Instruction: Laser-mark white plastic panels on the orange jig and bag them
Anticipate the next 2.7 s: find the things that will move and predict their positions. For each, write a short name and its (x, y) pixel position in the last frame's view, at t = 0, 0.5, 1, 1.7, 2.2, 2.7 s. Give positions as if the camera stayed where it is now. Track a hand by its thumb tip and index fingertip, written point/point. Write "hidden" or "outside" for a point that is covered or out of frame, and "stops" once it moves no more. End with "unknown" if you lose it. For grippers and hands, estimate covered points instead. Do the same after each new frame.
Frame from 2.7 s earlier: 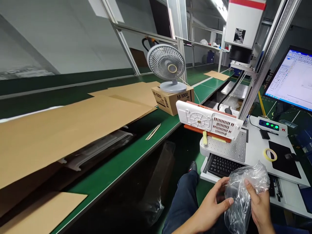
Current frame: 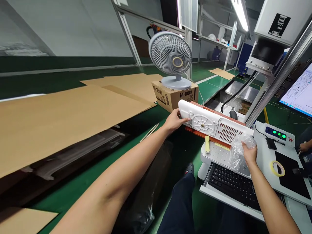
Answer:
white plastic panel: (215, 126) (216, 125) (215, 125) (214, 145) (229, 199) (230, 213)
clear plastic bag: (239, 152) (239, 152) (239, 153) (253, 183) outside outside
right hand: (242, 140)/(247, 140) (244, 138)/(245, 141) (244, 138)/(245, 142) (260, 175)/(260, 167) (305, 232)/outside outside

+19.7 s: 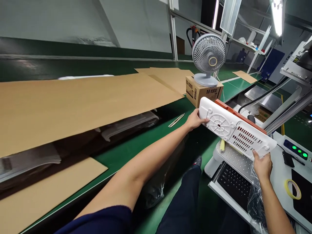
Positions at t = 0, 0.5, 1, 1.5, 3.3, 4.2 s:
clear plastic bag: (257, 201) (256, 197) (256, 198) (259, 206) outside outside
left hand: (209, 120)/(203, 111) (212, 119)/(206, 111) (212, 119)/(207, 111) (213, 119)/(207, 112) (208, 124)/(206, 116) outside/(272, 216)
right hand: (254, 151)/(262, 150) (257, 148)/(262, 148) (257, 149)/(261, 149) (257, 148)/(260, 148) (271, 164)/(275, 161) outside

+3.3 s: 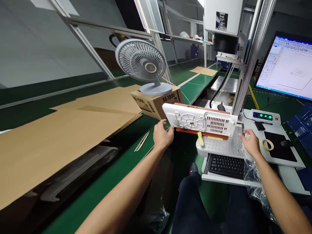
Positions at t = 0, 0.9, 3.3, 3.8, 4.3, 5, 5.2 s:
clear plastic bag: (256, 187) (288, 225) (238, 227) (233, 225) (228, 222) (232, 194) (242, 176)
left hand: (174, 126)/(169, 120) (263, 182)/(258, 169) (234, 217)/(235, 214) unknown
right hand: (239, 133)/(243, 130) (311, 205)/(305, 204) unknown

